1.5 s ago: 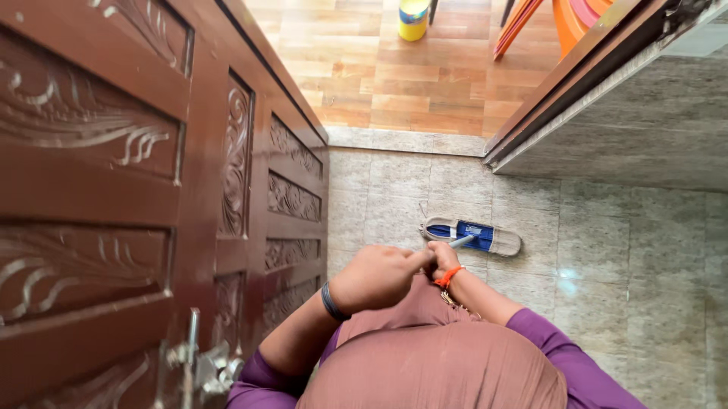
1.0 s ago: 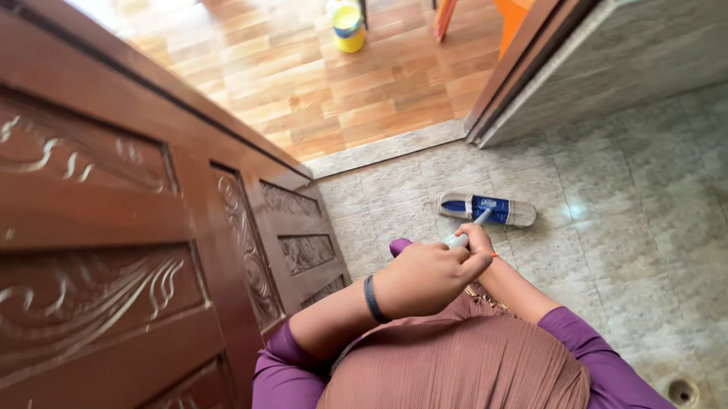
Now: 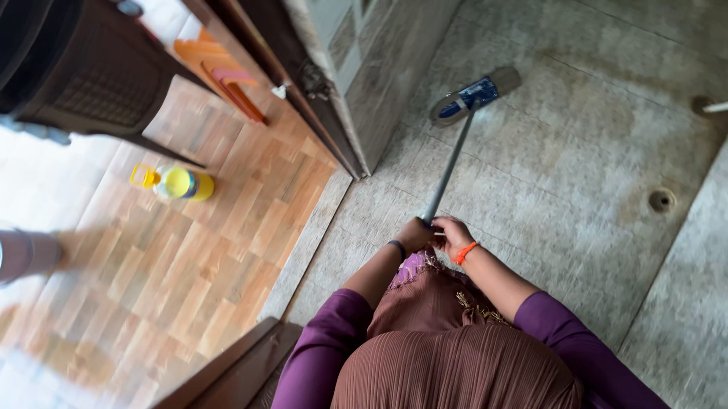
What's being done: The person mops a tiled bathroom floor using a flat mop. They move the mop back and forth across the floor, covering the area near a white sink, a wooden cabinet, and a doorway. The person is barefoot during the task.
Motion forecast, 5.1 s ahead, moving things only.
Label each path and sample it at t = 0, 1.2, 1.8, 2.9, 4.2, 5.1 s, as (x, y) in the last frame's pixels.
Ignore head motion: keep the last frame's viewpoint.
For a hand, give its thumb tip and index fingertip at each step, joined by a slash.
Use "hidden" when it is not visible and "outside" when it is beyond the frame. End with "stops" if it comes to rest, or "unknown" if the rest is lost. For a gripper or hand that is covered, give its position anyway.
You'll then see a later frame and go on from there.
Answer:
blue flat mop with grey handle: (475, 100) (416, 238) (458, 242) (552, 191) (513, 206) (592, 174)
left hand: (439, 235)/(431, 231) (360, 338)/(359, 321) (430, 366)/(437, 342) (460, 321)/(474, 299) (458, 347)/(476, 327) (496, 323)/(514, 302)
right hand: (436, 221)/(431, 222) (360, 283)/(357, 279) (427, 285)/(411, 295) (471, 270)/(465, 269) (462, 294)/(461, 290) (505, 278)/(503, 270)

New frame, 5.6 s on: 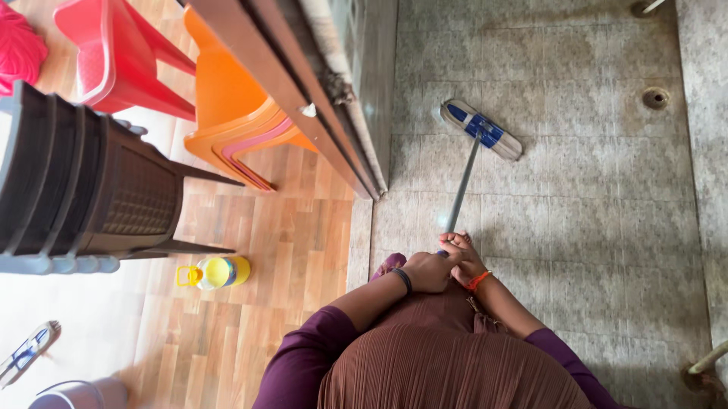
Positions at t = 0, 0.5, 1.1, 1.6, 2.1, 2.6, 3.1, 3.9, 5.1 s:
blue flat mop with grey handle: (480, 132) (437, 187) (506, 151) (582, 58) (576, 57) (497, 147) (476, 151) (558, 79) (475, 228)
left hand: (445, 277)/(454, 253) (436, 284)/(451, 267) (501, 287)/(505, 274) (562, 160)/(567, 153) (526, 197)/(530, 192) (441, 293)/(446, 290) (438, 285)/(442, 279) (541, 209)/(542, 207) (492, 368)/(494, 352)
right hand: (446, 245)/(442, 238) (437, 247)/(430, 248) (487, 239)/(481, 238) (575, 145)/(552, 148) (525, 170)/(529, 184) (448, 267)/(436, 258) (435, 257)/(420, 249) (529, 199)/(516, 192) (478, 317)/(473, 313)

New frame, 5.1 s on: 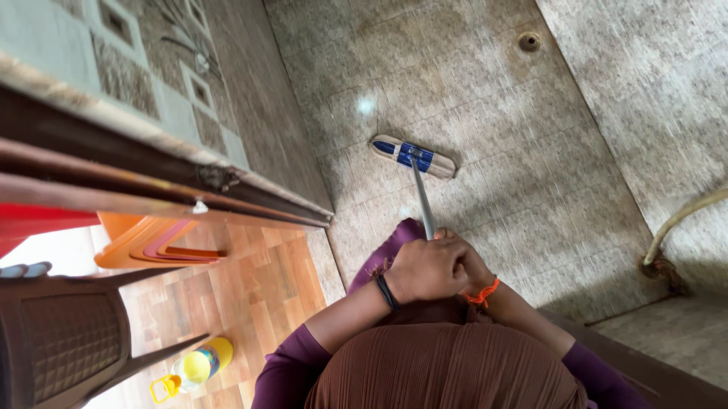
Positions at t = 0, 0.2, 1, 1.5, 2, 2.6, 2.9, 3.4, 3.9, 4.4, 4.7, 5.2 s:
blue flat mop with grey handle: (413, 158) (435, 114) outside outside outside outside outside outside (468, 42) (380, 45) (363, 0) outside
left hand: (459, 272)/(459, 258) (476, 222)/(477, 211) (528, 45)/(531, 35) (502, 9)/(509, 2) outside outside (507, 15)/(497, 26) (464, 71)/(447, 63) (447, 126)/(437, 117) (427, 142)/(409, 136) (421, 86)/(398, 89) (430, 29)/(411, 32)
right hand: (443, 240)/(438, 239) (454, 204)/(448, 196) (506, 46)/(501, 43) (496, 10)/(490, 7) outside outside/(496, 5) (477, 1)/(475, 7) (447, 58)/(447, 63) (424, 123)/(424, 126) (382, 147)/(383, 147) (369, 109)/(368, 109) (393, 50)/(391, 49)

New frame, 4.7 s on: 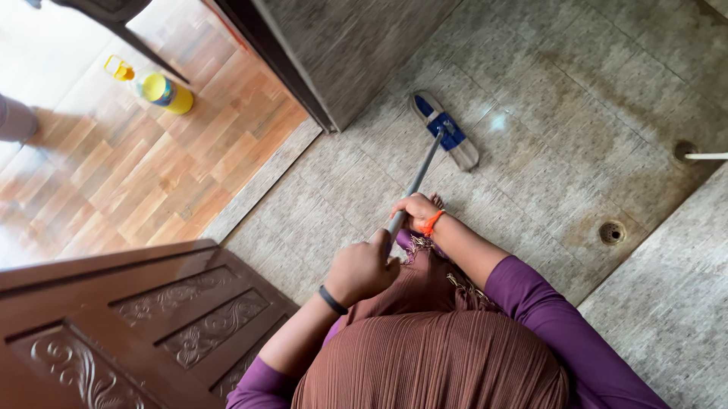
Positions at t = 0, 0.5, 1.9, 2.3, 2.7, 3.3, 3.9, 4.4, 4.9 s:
blue flat mop with grey handle: (444, 132) (498, 103) (488, 146) (483, 180) (484, 177) (528, 156) (619, 125) (612, 134) (551, 176)
left hand: (397, 261)/(383, 243) (478, 204)/(466, 188) (440, 240)/(442, 238) (458, 249)/(449, 249) (453, 246)/(445, 248) (468, 256)/(470, 249) (556, 251)/(559, 243) (563, 244)/(566, 239) (481, 276)/(484, 268)
right hand: (394, 207)/(394, 207) (460, 176)/(467, 169) (433, 214)/(436, 209) (454, 220)/(453, 216) (448, 219)/(447, 214) (463, 229)/(465, 222) (551, 216)/(547, 212) (549, 218)/(546, 208) (475, 245)/(476, 239)

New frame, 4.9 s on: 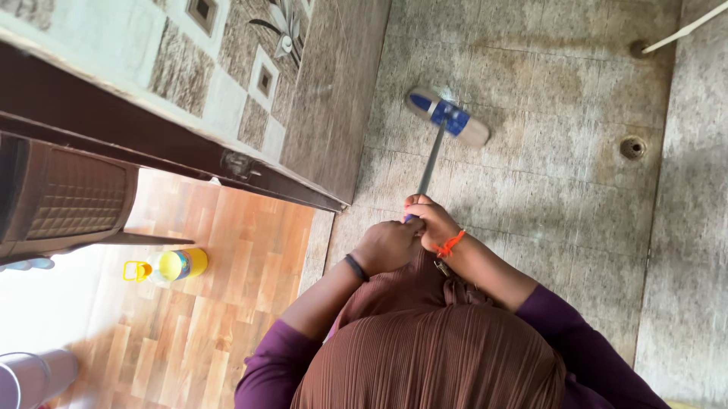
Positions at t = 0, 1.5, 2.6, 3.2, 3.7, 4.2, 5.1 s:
blue flat mop with grey handle: (447, 118) (569, 22) outside outside outside outside outside
left hand: (419, 236)/(419, 227) (554, 122)/(551, 120) outside (577, 3)/(581, 3) (533, 79)/(534, 79) (501, 110)/(493, 104) (613, 30)/(614, 32)
right hand: (409, 209)/(409, 203) (526, 110)/(521, 108) outside outside (536, 60)/(540, 50) (509, 91)/(510, 86) (610, 26)/(620, 19)

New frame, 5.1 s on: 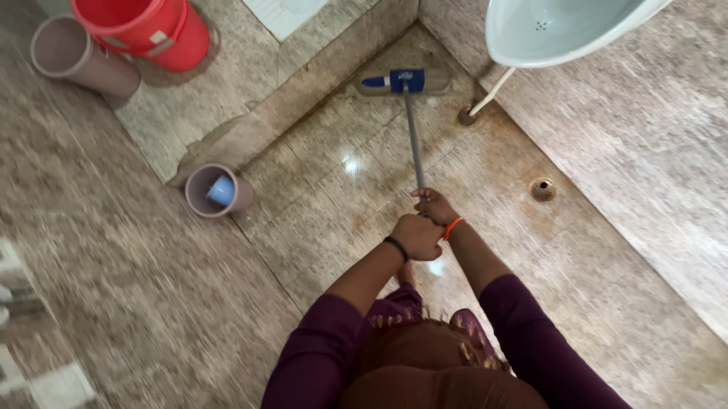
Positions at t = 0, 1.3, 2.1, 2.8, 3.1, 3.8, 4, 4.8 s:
blue flat mop with grey handle: (406, 83) (442, 245) (471, 128) (488, 193) (508, 279) (568, 222) (587, 186) (566, 284)
left hand: (434, 249)/(434, 240) outside (479, 319)/(462, 309) (448, 400)/(429, 377) outside outside/(453, 384) (462, 367)/(466, 352) outside/(418, 395)
right hand: (413, 207)/(411, 193) (461, 358)/(452, 347) (451, 262)/(450, 247) (441, 322)/(451, 312) (455, 402)/(459, 384) (468, 335)/(483, 326) (470, 297)/(485, 294) (438, 337)/(436, 324)

